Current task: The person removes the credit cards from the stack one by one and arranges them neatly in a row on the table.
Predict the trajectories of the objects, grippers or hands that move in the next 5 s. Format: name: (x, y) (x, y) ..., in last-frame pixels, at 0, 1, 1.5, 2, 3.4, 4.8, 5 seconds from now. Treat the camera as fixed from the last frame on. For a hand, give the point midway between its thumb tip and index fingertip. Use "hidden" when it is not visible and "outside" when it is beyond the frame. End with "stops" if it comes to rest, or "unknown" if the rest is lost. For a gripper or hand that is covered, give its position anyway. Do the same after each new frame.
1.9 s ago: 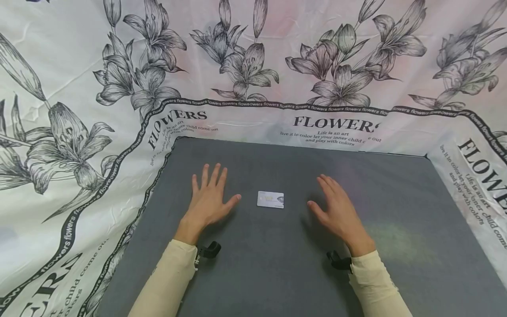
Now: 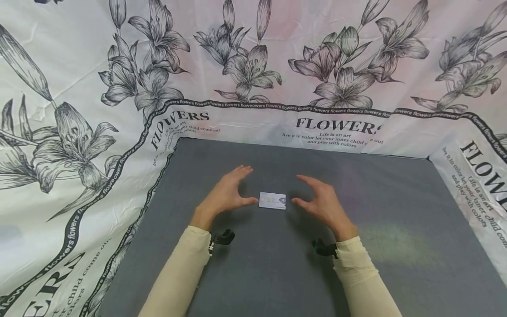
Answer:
white patterned credit card: (273, 201) (273, 201) (272, 201) (274, 205) (273, 199) (237, 209) (234, 211)
left hand: (259, 185) (266, 196) (267, 199) (267, 201) (266, 194) (231, 201) (227, 202)
right hand: (299, 188) (288, 197) (287, 200) (288, 202) (287, 197) (255, 206) (250, 207)

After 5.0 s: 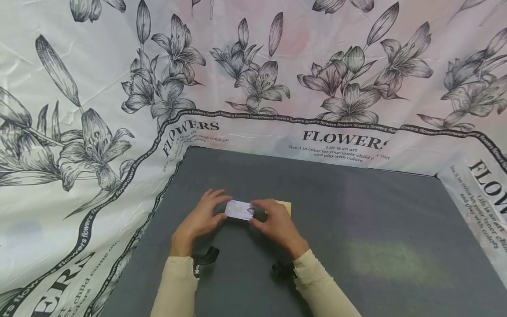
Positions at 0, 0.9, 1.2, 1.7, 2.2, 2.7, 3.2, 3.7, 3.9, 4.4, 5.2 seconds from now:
white patterned credit card: (239, 210) (224, 218) (223, 218) (220, 219) (220, 219) (224, 223) stops
left hand: (233, 206) (218, 213) (216, 214) (213, 216) (214, 216) (223, 207) (245, 198) (265, 196) (269, 198) (272, 204) (272, 205)
right hand: (255, 211) (238, 218) (236, 219) (234, 220) (234, 220) (244, 211) (261, 197) (280, 193) (286, 195) (288, 205) (290, 207)

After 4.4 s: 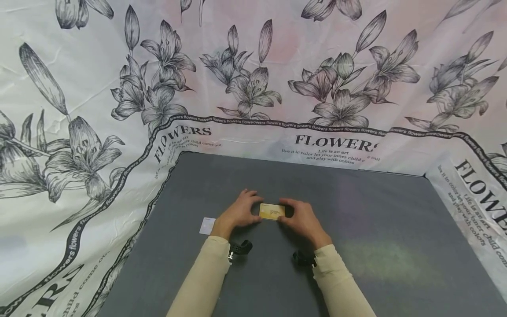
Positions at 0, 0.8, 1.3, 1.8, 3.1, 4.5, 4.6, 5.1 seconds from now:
left hand: (267, 208) (267, 209) (268, 208) (267, 205) (265, 203) (260, 206) (259, 207) (256, 210)

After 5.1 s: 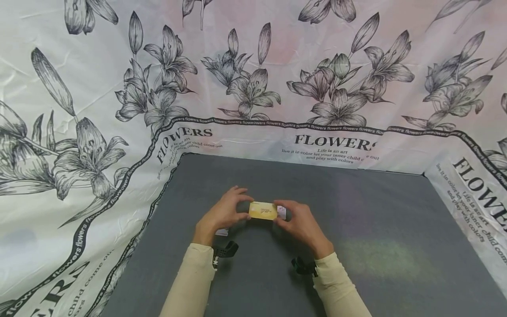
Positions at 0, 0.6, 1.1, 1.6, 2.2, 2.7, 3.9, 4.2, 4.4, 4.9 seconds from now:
yellow credit card: (263, 210) (259, 213) (257, 213) (253, 215) (249, 219) (246, 223) (243, 228) stops
right hand: (278, 211) (275, 213) (272, 213) (268, 216) (263, 221) (261, 224) (258, 232) stops

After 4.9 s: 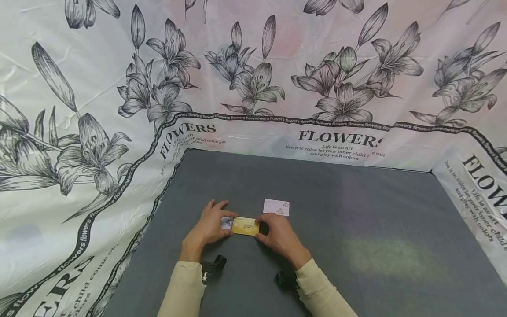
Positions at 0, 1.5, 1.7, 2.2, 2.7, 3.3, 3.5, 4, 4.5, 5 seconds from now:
left hand: (240, 224) (251, 208) (258, 202) (267, 201) (271, 204) stops
right hand: (260, 228) (272, 212) (279, 207) (290, 202) stops

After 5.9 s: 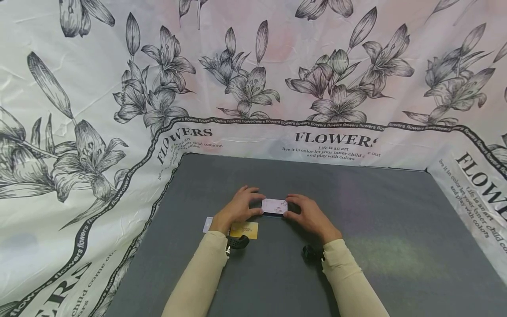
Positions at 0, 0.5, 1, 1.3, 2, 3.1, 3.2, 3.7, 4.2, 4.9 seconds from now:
pale pink credit card: (274, 206) (275, 205) (276, 205) (276, 205) (276, 209) (274, 221) (274, 223) (274, 226) (274, 229) (272, 231)
left hand: (268, 204) (268, 203) (269, 203) (270, 202) (269, 207) (268, 219) (268, 221) (267, 224) (266, 227) (266, 229)
right hand: (289, 206) (289, 204) (290, 204) (291, 205) (292, 210) (290, 222) (289, 223) (288, 226) (288, 228) (286, 231)

